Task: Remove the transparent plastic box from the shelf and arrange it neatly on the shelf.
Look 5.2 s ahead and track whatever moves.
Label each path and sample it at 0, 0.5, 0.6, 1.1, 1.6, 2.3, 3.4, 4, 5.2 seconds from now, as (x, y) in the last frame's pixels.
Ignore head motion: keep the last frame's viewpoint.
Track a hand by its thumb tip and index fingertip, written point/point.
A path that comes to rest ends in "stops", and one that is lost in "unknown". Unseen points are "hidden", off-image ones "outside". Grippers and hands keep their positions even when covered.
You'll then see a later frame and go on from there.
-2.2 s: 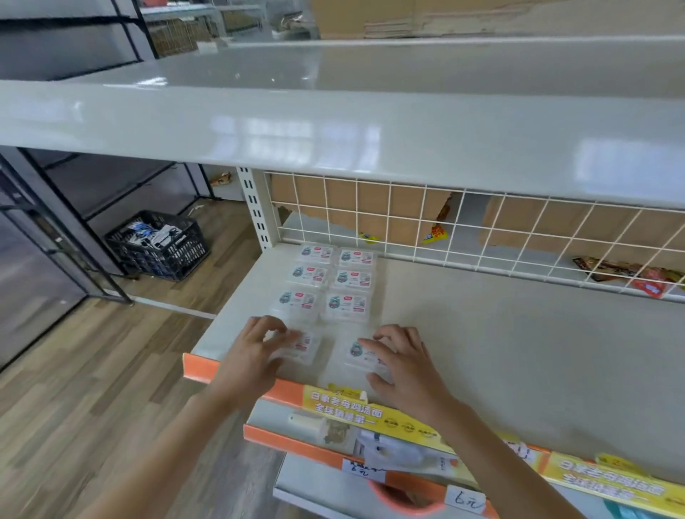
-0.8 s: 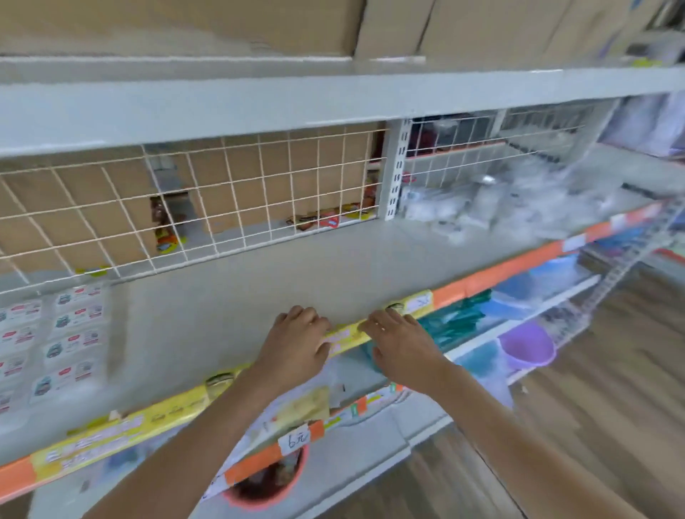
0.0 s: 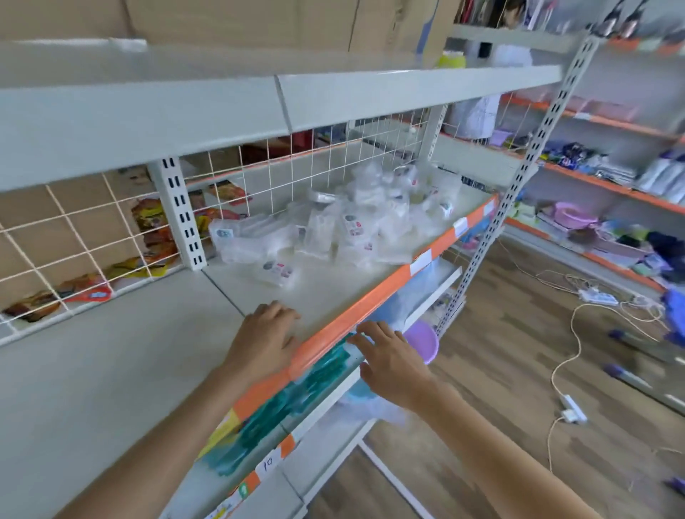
clear plastic box with label: (319, 233) (319, 233) (319, 233) (323, 228) (320, 253) (116, 482) outside outside hidden
clear plastic box with label: hidden hidden hidden (390, 249) (380, 260) (201, 416) outside outside outside
left hand: (291, 339)/(295, 322) (324, 284)/(324, 266) (333, 275)/(330, 260) (337, 242)/(308, 220) (328, 272)/(304, 243) (141, 506)/(59, 489) outside outside unknown
right hand: (368, 389)/(355, 352) (371, 287)/(361, 268) (375, 276)/(365, 258) (388, 260)/(391, 239) (384, 274)/(376, 258) (218, 433)/(198, 393) outside outside outside

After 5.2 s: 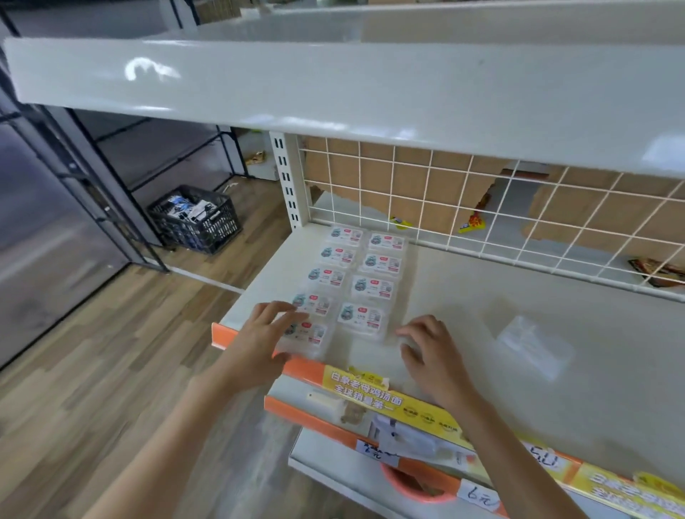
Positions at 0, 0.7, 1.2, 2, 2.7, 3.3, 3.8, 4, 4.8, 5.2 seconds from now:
clear plastic box with label: (535, 347) (515, 345) (457, 359) (436, 354) (346, 346) stops
left hand: (288, 354)/(306, 313) (445, 371)/(451, 340) (462, 378)/(451, 330) (410, 341)/(420, 324) (306, 344)/(311, 328) (477, 401)/(488, 396) outside outside outside outside
right hand: (407, 349)/(398, 338) (506, 360)/(515, 329) (484, 351)/(476, 341) (442, 373)/(445, 332) (342, 362)/(355, 340) (526, 469)/(519, 439) outside outside outside outside

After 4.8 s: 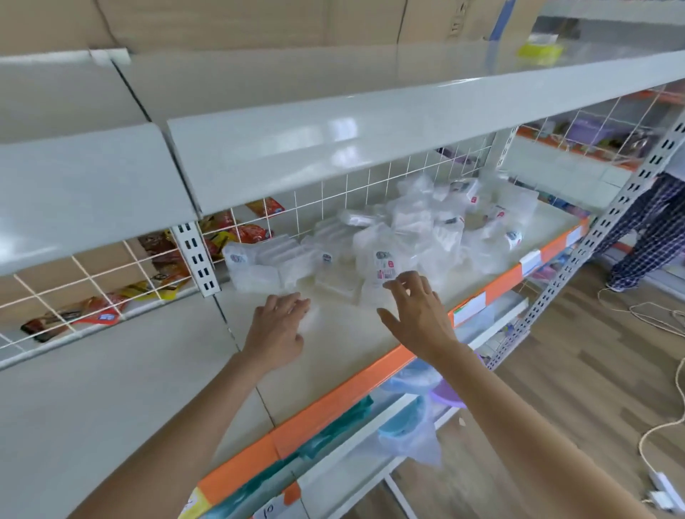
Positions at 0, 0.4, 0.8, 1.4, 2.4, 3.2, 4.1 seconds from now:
clear plastic box with label: (287, 310) (327, 344) (277, 395) outside hidden outside outside
clear plastic box with label: (384, 266) (388, 264) (318, 354) outside outside outside outside
left hand: (297, 332)/(310, 299) (344, 355)/(332, 323) (308, 402)/(266, 368) outside unknown
right hand: (383, 315)/(390, 289) (371, 287)/(380, 259) (336, 377)/(317, 343) outside outside outside outside

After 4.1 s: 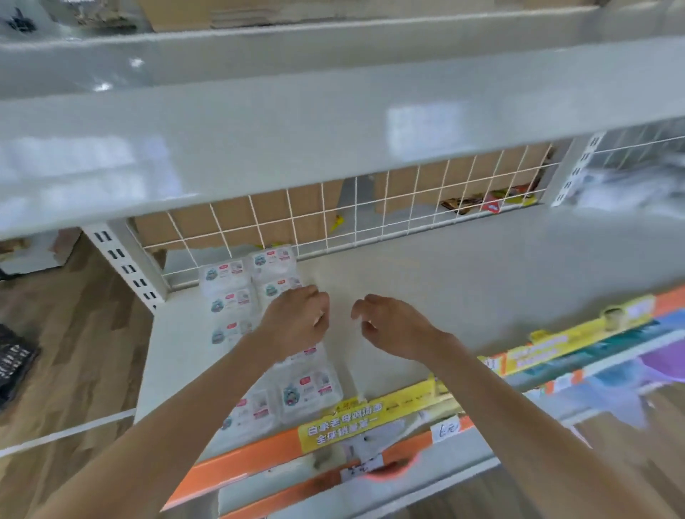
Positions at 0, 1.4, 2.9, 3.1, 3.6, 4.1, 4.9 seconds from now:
clear plastic box with label: (676, 206) (676, 206) outside (670, 293) (629, 392) (569, 461) (392, 341)
clear plastic box with label: outside outside outside outside (626, 333) (526, 371) (402, 296)
left hand: (324, 312)/(321, 315) outside outside/(671, 242) outside/(656, 281) (648, 392)/(605, 380) (611, 448)/(521, 449) (412, 347)/(366, 315)
right hand: (364, 317)/(351, 309) outside outside outside (650, 354)/(622, 316) (550, 398)/(523, 356) (414, 314)/(398, 279)

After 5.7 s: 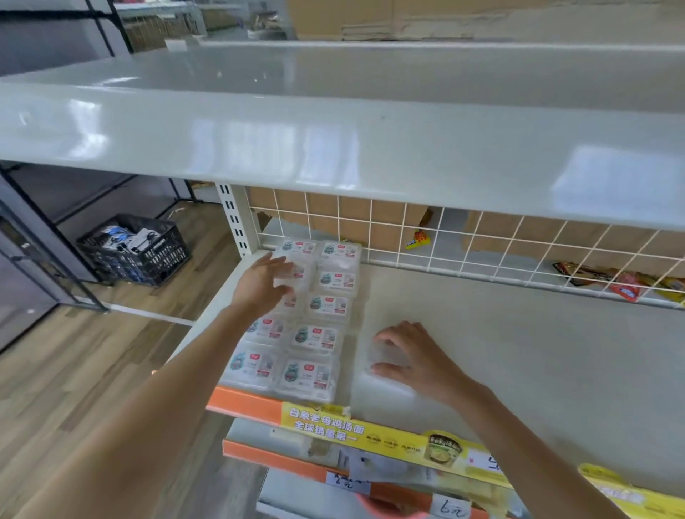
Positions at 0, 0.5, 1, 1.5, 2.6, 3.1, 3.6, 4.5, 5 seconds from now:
clear plastic box with label: (390, 361) (410, 365) (415, 364) (412, 360) (335, 275) stops
left hand: (288, 287)/(291, 263) (387, 361)/(399, 341) (413, 372)/(397, 334) (393, 377)/(399, 341) (330, 340)/(333, 323) (576, 471)/(559, 455) outside outside outside
right hand: (366, 370)/(373, 341) (401, 386)/(402, 342) (434, 342)/(432, 340) (402, 378)/(407, 347) (370, 314)/(372, 289) outside/(636, 492) outside outside outside

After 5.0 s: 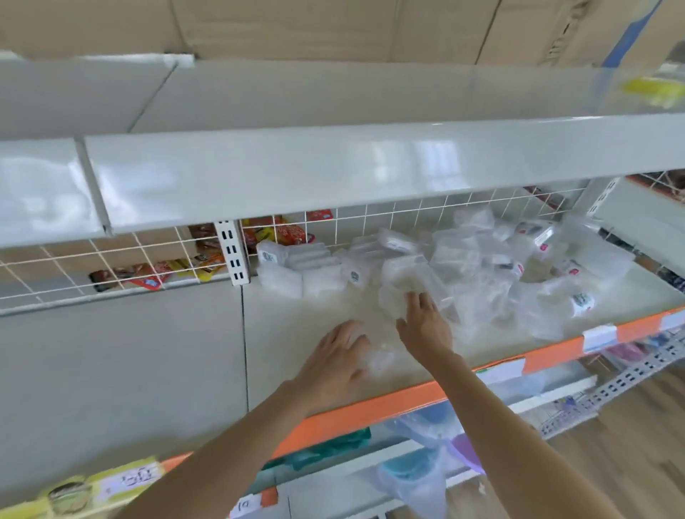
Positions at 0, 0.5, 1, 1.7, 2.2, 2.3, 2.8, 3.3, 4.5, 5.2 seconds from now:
clear plastic box with label: (375, 356) (346, 371) (121, 486) outside outside outside outside outside outside outside
clear plastic box with label: (398, 301) (364, 337) (202, 416) outside outside outside outside outside stops
left hand: (365, 368)/(367, 342) (347, 390)/(330, 348) (139, 508)/(91, 474) outside outside outside outside outside outside outside
right hand: (402, 318)/(409, 294) (375, 353)/(378, 332) (214, 428)/(215, 397) outside outside outside outside/(10, 360) outside outside outside

